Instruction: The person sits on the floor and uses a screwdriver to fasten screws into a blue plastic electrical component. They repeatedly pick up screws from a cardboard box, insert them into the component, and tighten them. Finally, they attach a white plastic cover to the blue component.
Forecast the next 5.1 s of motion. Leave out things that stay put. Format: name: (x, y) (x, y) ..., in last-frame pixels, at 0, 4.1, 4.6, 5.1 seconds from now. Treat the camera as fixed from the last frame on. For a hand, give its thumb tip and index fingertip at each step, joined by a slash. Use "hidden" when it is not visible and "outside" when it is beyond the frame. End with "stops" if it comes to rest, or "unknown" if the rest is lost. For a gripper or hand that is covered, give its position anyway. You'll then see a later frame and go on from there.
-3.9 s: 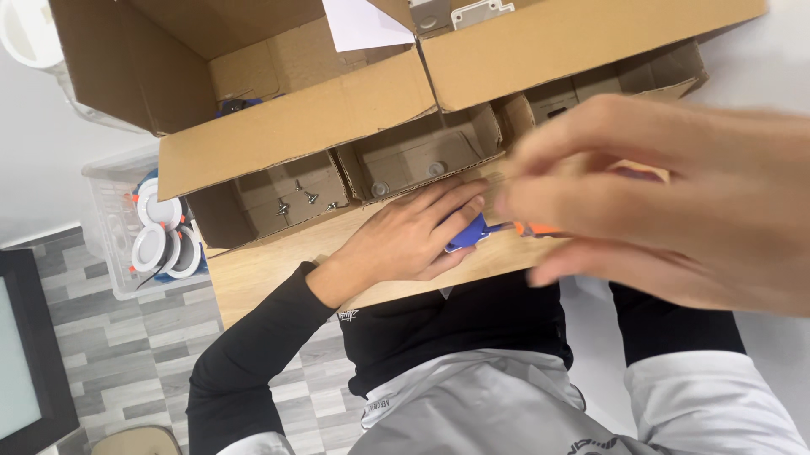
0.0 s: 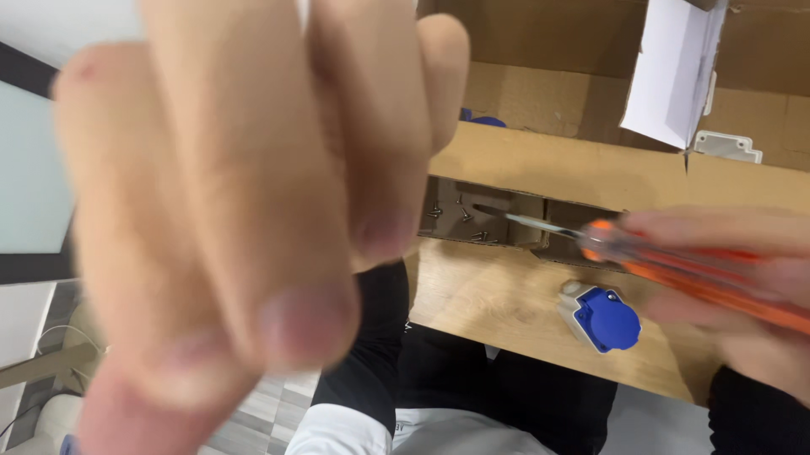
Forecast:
orange-handled screwdriver: (620, 246) hidden hidden outside
blue and white electrical socket: (604, 317) (604, 317) (604, 317) (614, 339)
small metal screw: (478, 207) outside (784, 275) (661, 325)
left hand: (348, 192)/(348, 186) outside/(781, 282) (805, 304)/(761, 288) (615, 336)/(624, 328)

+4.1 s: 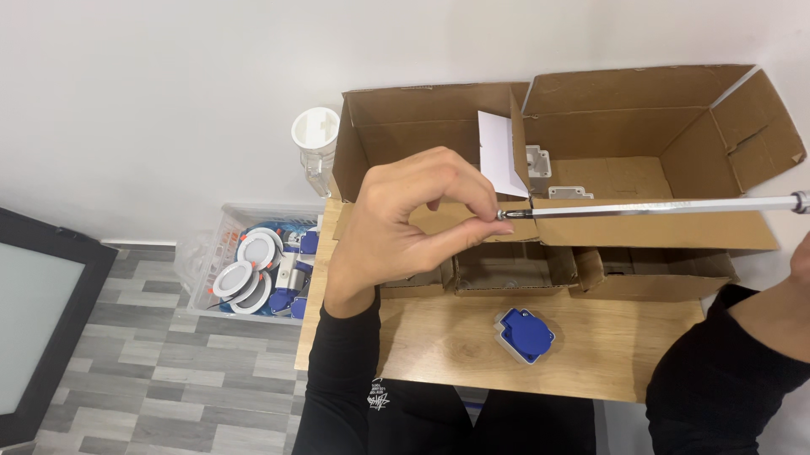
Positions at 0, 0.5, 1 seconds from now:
small metal screw: (501, 215) (507, 229) (585, 337)
left hand: (512, 224)/(491, 227) (524, 242)/(498, 237) (526, 337)/(533, 331)

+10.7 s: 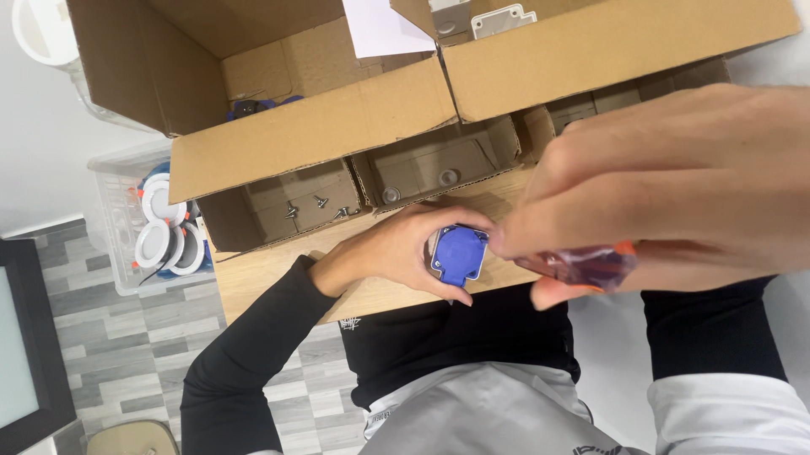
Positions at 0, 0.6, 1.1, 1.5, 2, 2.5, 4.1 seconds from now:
orange-handled screwdriver: (557, 263) (523, 220) (463, 204) (431, 195) (405, 188) (393, 181) hidden
blue and white electrical socket: (457, 254) (457, 254) (459, 256) (456, 273) (450, 280) (449, 281) (442, 306)
small metal screw: (320, 201) (320, 201) (320, 201) (320, 201) (320, 201) (303, 194) hidden
left hand: (466, 308)/(490, 231) (467, 307)/(488, 225) (468, 302)/(478, 229) (467, 312)/(473, 252) (469, 310)/(469, 257) (468, 310)/(467, 259) (384, 166)/(338, 100)
right hand: (547, 295)/(503, 240) (504, 244)/(486, 175) unknown

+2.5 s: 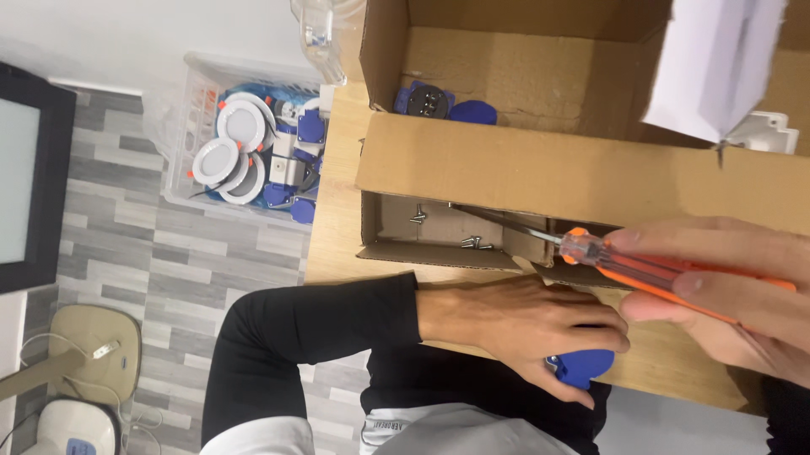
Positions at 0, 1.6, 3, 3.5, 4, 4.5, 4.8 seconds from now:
orange-handled screwdriver: (601, 254) hidden hidden hidden outside outside outside
blue and white electrical socket: (581, 364) (648, 433) (648, 433) (648, 433) (648, 433) (610, 398) (602, 382)
small metal screw: (453, 206) hidden (745, 170) (749, 189) (679, 377) (663, 424) hidden
left hand: (592, 403)/(612, 351) outside outside outside (618, 344)/(753, 341) (554, 353)/(562, 359) (568, 350)/(568, 341)

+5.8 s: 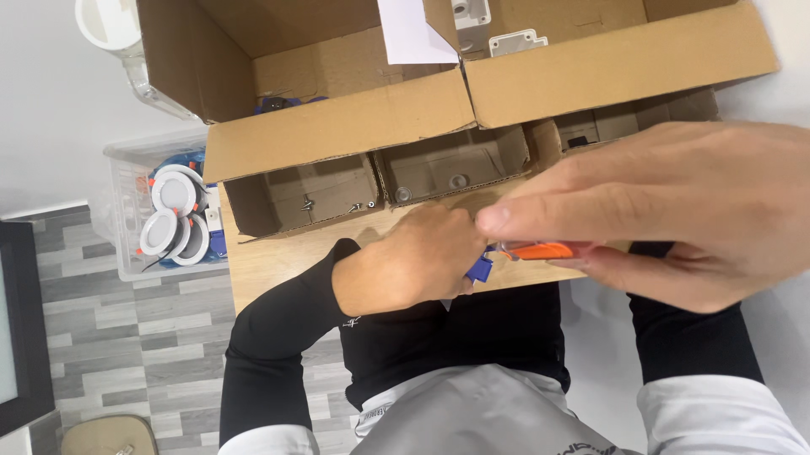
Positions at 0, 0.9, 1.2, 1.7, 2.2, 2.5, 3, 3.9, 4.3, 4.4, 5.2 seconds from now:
orange-handled screwdriver: (525, 249) (535, 243) (529, 227) (584, 267) (560, 283) (554, 260) (529, 255) (533, 260) (550, 269) (547, 270) (553, 268)
blue and white electrical socket: (477, 267) (475, 263) (472, 256) (461, 259) stops
left hand: (467, 282)/(452, 261) (475, 289)/(474, 253) (482, 290)/(501, 245) (462, 297)/(488, 254) (461, 295)/(478, 258) (463, 295)/(489, 256) (461, 290)/(488, 258) (463, 291)/(498, 255) (462, 294)/(481, 257) (464, 295)/(485, 257) (462, 295)/(494, 254)
right hand: (580, 246)/(495, 222) (581, 247)/(498, 225) (499, 258)/(481, 208) (511, 289)/(482, 217) (488, 297)/(485, 236) (553, 305)/(484, 257) (475, 258)/(491, 227) (527, 292)/(468, 235) (528, 295)/(491, 244) (506, 291)/(493, 237) (520, 295)/(518, 242)

